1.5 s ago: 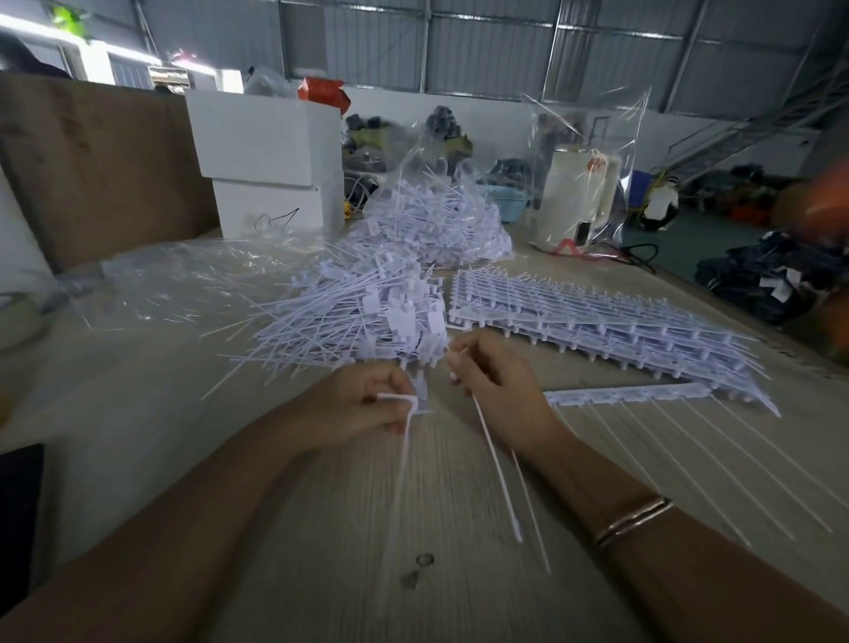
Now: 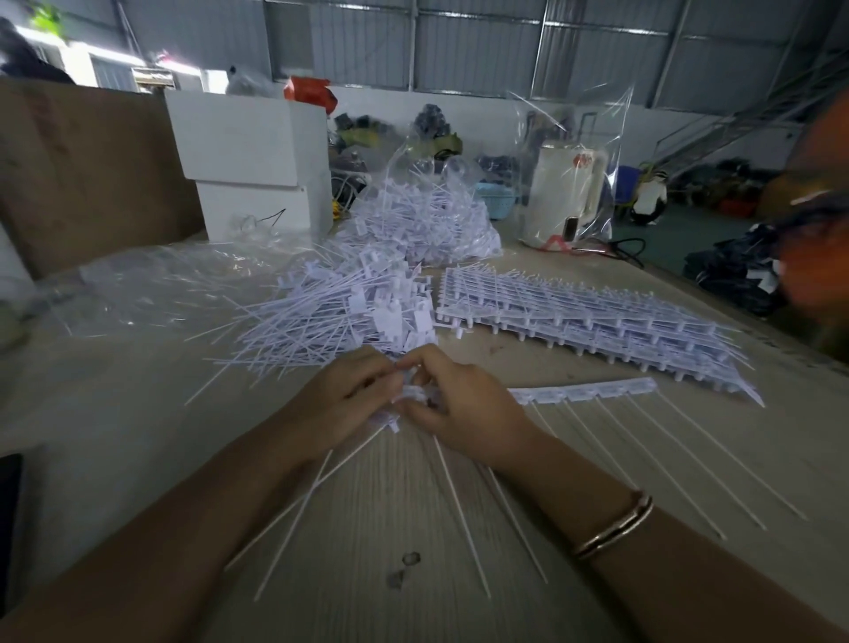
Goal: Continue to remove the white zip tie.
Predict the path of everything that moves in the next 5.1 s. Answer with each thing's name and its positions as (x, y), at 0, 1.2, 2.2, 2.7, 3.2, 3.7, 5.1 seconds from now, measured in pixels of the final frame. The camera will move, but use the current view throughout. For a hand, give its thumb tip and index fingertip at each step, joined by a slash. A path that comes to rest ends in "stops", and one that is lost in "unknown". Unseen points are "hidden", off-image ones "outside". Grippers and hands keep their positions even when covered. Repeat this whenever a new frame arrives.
strip of white zip ties: (544, 394) (520, 386) (522, 370) (521, 385) (434, 387) (529, 386) (466, 426)
left hand: (405, 376)/(404, 392) (420, 375)/(406, 400) (382, 364)/(384, 385) (382, 359)/(386, 373) (389, 374)/(380, 389) (396, 376)/(390, 385) (397, 362)/(394, 381)
right hand: (394, 399)/(397, 362) (388, 393)/(392, 351) (408, 370)/(415, 394) (397, 385)/(410, 354) (433, 388)/(430, 357) (421, 374)/(427, 393) (425, 364)/(421, 385)

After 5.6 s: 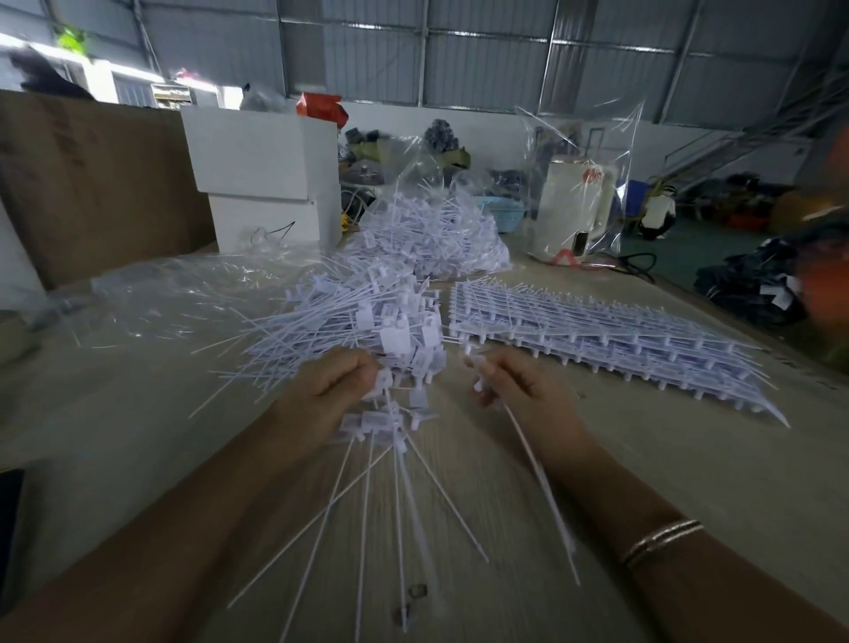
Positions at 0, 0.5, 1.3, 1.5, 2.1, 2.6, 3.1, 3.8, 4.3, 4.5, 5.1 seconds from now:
strip of white zip ties: (507, 408) (434, 400) (469, 380) (434, 396) (469, 413) (444, 405) (525, 415) hidden hidden hidden hidden
bunch of loose white zip ties: (382, 437) (382, 437) (382, 437) (382, 437) (382, 437) (382, 437) (382, 437) (397, 441) (404, 394) (365, 256) (367, 269)
left hand: (378, 369)/(377, 388) (416, 393)/(402, 407) (394, 384)/(391, 395) (404, 376)/(401, 381) (408, 391)/(406, 393) (418, 387)/(419, 398) (386, 370)/(388, 376) (443, 469)/(363, 465) (400, 413)/(389, 423) (382, 288)/(362, 298) (377, 291)/(342, 253)
right hand: (477, 361)/(465, 374) (415, 409)/(419, 386) (451, 388)/(455, 380) (407, 406)/(420, 371) (447, 386)/(442, 394) (409, 409)/(415, 384) (483, 368)/(476, 378) (416, 412)/(430, 465) (539, 333)/(495, 367) (520, 334)/(479, 374) (512, 337)/(474, 372)

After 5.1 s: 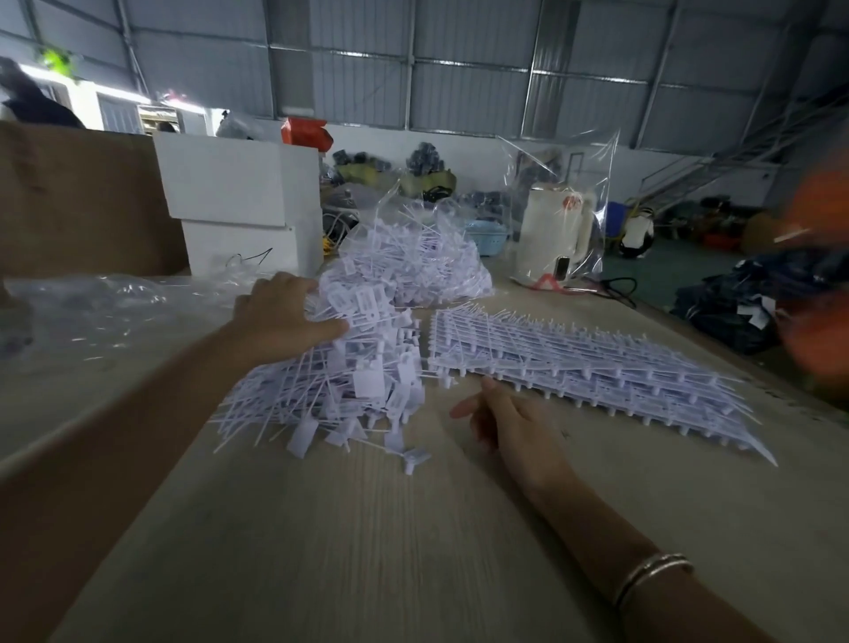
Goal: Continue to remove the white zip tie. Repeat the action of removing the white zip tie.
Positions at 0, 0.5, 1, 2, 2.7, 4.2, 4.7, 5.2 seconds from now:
strip of white zip ties: hidden (569, 357) (606, 339) (436, 436) (432, 470) (565, 474) (542, 473) (607, 466)
left hand: (351, 325)/(316, 284) (445, 462)/(453, 465) (456, 471)/(465, 469) (435, 475)/(448, 478) (379, 452)/(375, 471) (393, 472)/(370, 480) (399, 458)/(394, 470) (382, 462)/(366, 474)
right hand: (492, 375)/(453, 414) (474, 372)/(478, 346) (480, 312)/(478, 290) (418, 385)/(461, 403) (419, 436)/(435, 451) (414, 452)/(410, 461) (375, 482)/(382, 440) (455, 427)/(446, 441)

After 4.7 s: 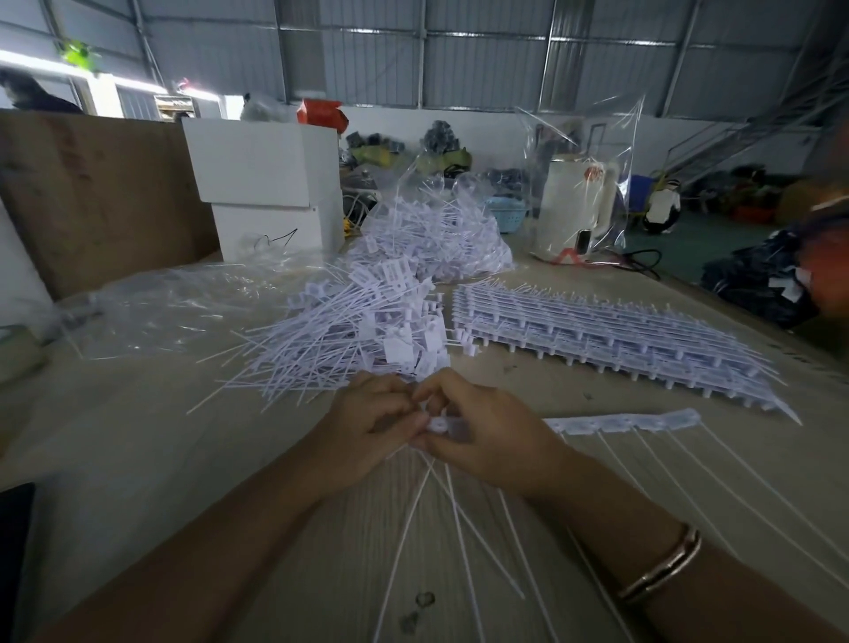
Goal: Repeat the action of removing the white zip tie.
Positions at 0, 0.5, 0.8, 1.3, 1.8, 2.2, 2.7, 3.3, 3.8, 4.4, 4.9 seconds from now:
strip of white zip ties: (564, 424) (626, 420) (559, 419) (597, 418) (555, 417) (538, 442) (466, 411) (453, 407) (452, 405) (441, 411) (456, 409)
left hand: (429, 412)/(424, 426) (414, 416)/(399, 428) (412, 386)/(419, 396) (416, 409)/(402, 415) (434, 405)/(432, 411) (410, 403)/(403, 408) (424, 399)/(420, 410) (415, 382)/(422, 388) (418, 399)/(409, 404) (407, 379)/(411, 385) (417, 397)/(408, 404)
right hand: (408, 433)/(413, 397) (479, 387)/(472, 400) (410, 431)/(414, 397) (456, 391)/(458, 405) (412, 426)/(416, 389) (471, 389)/(469, 399) (436, 420)/(433, 396) (421, 420)/(427, 386) (441, 409)/(437, 401) (415, 421)/(420, 384) (431, 419)/(434, 392)

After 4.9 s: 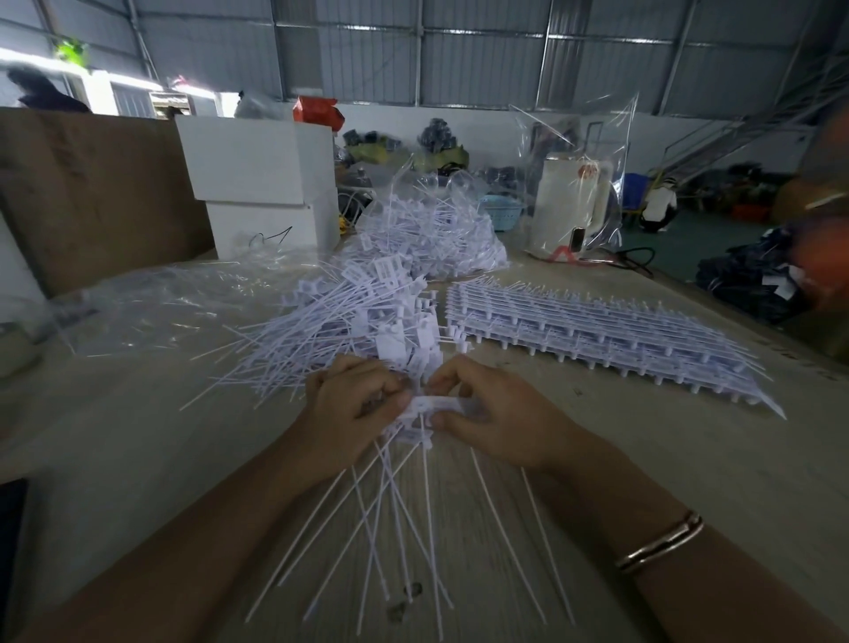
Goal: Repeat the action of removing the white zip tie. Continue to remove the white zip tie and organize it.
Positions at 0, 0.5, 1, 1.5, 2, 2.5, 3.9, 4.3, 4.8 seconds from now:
strip of white zip ties: (448, 406) (511, 426) (442, 397) (499, 412) (447, 387) hidden hidden hidden hidden
bunch of loose white zip ties: (391, 448) (391, 448) (391, 448) (391, 448) (391, 448) (389, 436) (358, 282) hidden hidden
left hand: (409, 393)/(401, 401) (399, 406)/(387, 406) (411, 389)/(411, 394) (388, 383)/(392, 392) (370, 347)/(330, 389) (419, 424)/(351, 454) (352, 313)/(344, 263) (457, 384)/(478, 366) (493, 404)/(508, 400)
right hand: (424, 415)/(427, 389) (464, 386)/(464, 400) (426, 414)/(432, 394) (463, 367)/(454, 383) (423, 389)/(444, 380) (425, 413)/(432, 457) (510, 337)/(481, 355) (487, 362)/(476, 385) (523, 290)/(517, 293)

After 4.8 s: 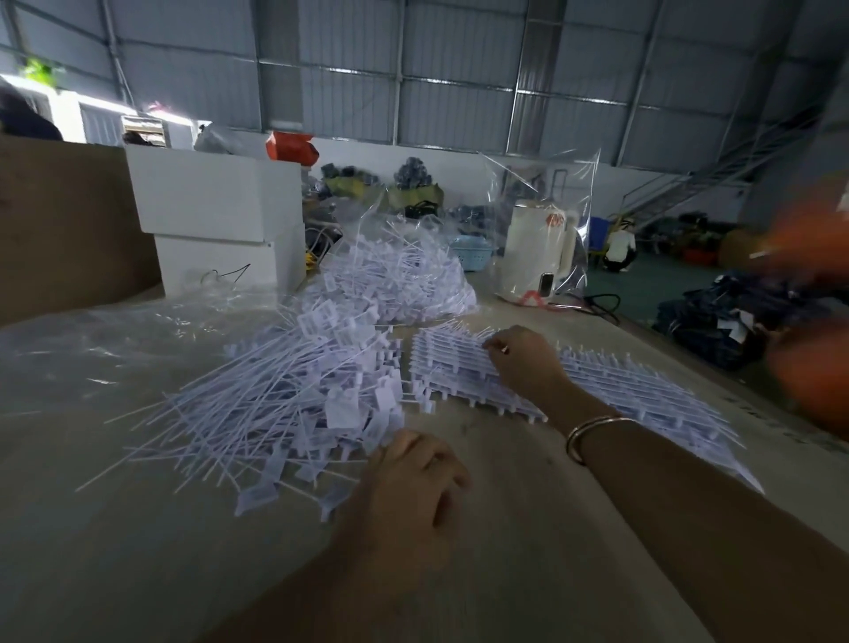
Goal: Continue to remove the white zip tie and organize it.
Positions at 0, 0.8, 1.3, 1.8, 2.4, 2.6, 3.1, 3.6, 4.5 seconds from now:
strip of white zip ties: (570, 358) (572, 350) (574, 301) (549, 387) (451, 426) (422, 431) (430, 497) (474, 469) (544, 490)
left hand: (455, 486)/(473, 479) (445, 477)/(456, 482) (434, 473)/(447, 476) (439, 452)/(444, 454) (425, 448)/(445, 461) (388, 446)/(411, 445) (367, 456)/(385, 442) (353, 494)/(351, 492) (366, 495)/(356, 490)
right hand: (491, 344)/(485, 346) (485, 309)/(491, 308) (490, 283)/(495, 271) (444, 273)/(456, 281) (470, 323)/(507, 328) (441, 319)/(481, 311) (414, 441)/(438, 459) (475, 408)/(505, 460) (390, 472)/(381, 481)

